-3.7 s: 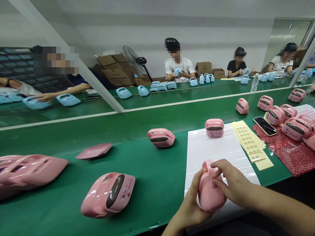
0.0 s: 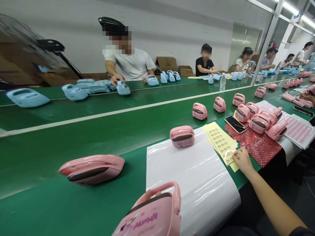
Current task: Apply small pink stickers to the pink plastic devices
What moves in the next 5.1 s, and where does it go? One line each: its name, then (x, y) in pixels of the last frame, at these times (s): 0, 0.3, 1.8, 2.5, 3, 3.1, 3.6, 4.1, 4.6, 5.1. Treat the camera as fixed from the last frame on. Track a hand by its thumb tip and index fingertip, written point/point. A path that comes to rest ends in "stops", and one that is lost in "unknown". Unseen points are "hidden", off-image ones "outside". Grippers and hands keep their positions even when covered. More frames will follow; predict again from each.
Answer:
pink plastic device with handle: hidden hidden (179, 200) (174, 211) (153, 226) (153, 226) (153, 228) outside outside outside
right hand: (232, 156)/(233, 157) (234, 156)/(236, 159) (182, 192)/(181, 194) (179, 195)/(186, 162) outside outside (196, 224)/(197, 211) (175, 215)/(188, 193) (173, 214)/(183, 199) (186, 214)/(173, 209)

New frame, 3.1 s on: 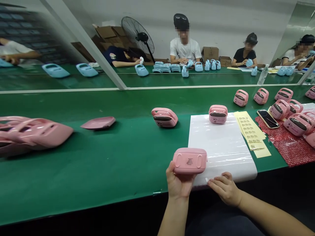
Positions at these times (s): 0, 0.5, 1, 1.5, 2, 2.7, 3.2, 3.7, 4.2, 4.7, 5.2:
pink plastic device with handle: (190, 161) (190, 162) (192, 165) (190, 165) (188, 165) (187, 166) (205, 164) (210, 167) (211, 169) (210, 169) (208, 170)
left hand: (173, 160)/(182, 151) (172, 165)/(182, 151) (179, 170)/(189, 150) (175, 170)/(187, 151) (172, 171)/(187, 153) (162, 171)/(181, 152) (207, 182)/(198, 149) (212, 186)/(211, 150) (213, 188)/(210, 149) (215, 189)/(212, 149) (213, 191)/(211, 152)
right hand: (215, 187)/(204, 183) (217, 173)/(219, 166) (209, 156)/(217, 149) (207, 155)/(213, 151) (215, 159)/(210, 149) (215, 162)/(212, 149) (214, 152)/(210, 135) (212, 163)/(197, 144) (214, 162)/(200, 146) (213, 166)/(211, 146) (213, 169)/(207, 152)

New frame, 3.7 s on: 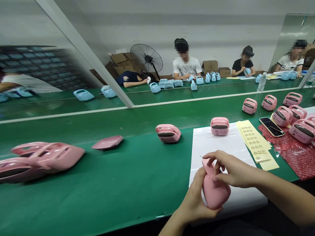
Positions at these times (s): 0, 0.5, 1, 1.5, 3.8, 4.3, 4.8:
pink plastic device with handle: (215, 186) (216, 187) (215, 188) (213, 189) (232, 111) (240, 110) (240, 110)
right hand: (217, 180)/(201, 161) (219, 179)/(204, 163) (218, 184)/(214, 164) (218, 188)/(209, 172) (235, 109)/(241, 102) (197, 113)/(199, 115) (174, 131)/(172, 118)

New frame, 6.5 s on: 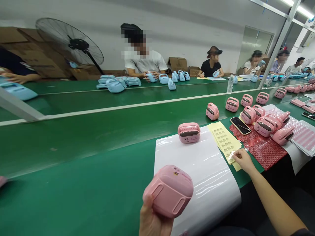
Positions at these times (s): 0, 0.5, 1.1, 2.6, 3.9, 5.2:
pink plastic device with handle: (168, 191) (168, 193) (184, 186) (149, 211) (159, 210) (157, 213)
left hand: (152, 188)/(158, 178) (153, 187)/(158, 178) (173, 175)/(170, 171) (119, 215)/(139, 197) (128, 232)/(169, 181) (143, 225)/(163, 192)
right hand: (233, 156)/(234, 158) (231, 156)/(235, 157) (186, 180)/(191, 178) outside (172, 202)/(184, 186) (181, 219)/(167, 210)

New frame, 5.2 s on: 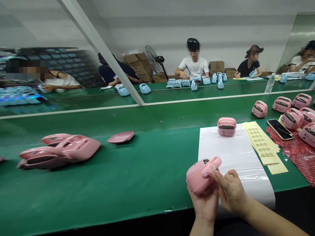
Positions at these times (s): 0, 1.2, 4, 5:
pink plastic device with handle: (202, 176) (222, 188) (252, 104) (252, 104)
pink plastic device with handle: (227, 127) (227, 127) (224, 129) (207, 161)
left hand: (194, 179)/(206, 163) (217, 212)/(209, 172) unknown
right hand: (220, 187)/(215, 172) (222, 182)/(217, 167) (230, 124)/(227, 114) (270, 150)/(270, 151)

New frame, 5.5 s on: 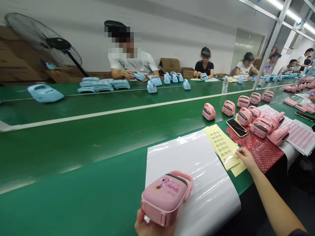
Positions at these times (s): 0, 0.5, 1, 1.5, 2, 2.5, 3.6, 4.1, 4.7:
pink plastic device with handle: (166, 197) (169, 198) (173, 198) (179, 195) (179, 194) (176, 195) (173, 191) (170, 192) (167, 197)
large white glossy sticker sheet: (192, 179) (192, 179) (192, 179) (192, 179) (192, 179) (192, 179) (197, 188) (200, 193) (199, 195)
left hand: (136, 207)/(148, 185) (137, 212)/(156, 187) (148, 213)/(159, 188) (164, 194)/(164, 181) (163, 194)/(164, 181) (177, 192)/(164, 181) (154, 189)/(169, 177) (149, 194)/(167, 178) (144, 201)/(163, 183)
right hand: (235, 151)/(236, 154) (232, 153)/(234, 155) (219, 156)/(221, 157) (178, 191)/(181, 190) (180, 189)/(183, 187) (178, 189)/(182, 188) outside/(185, 224) outside/(177, 226) outside

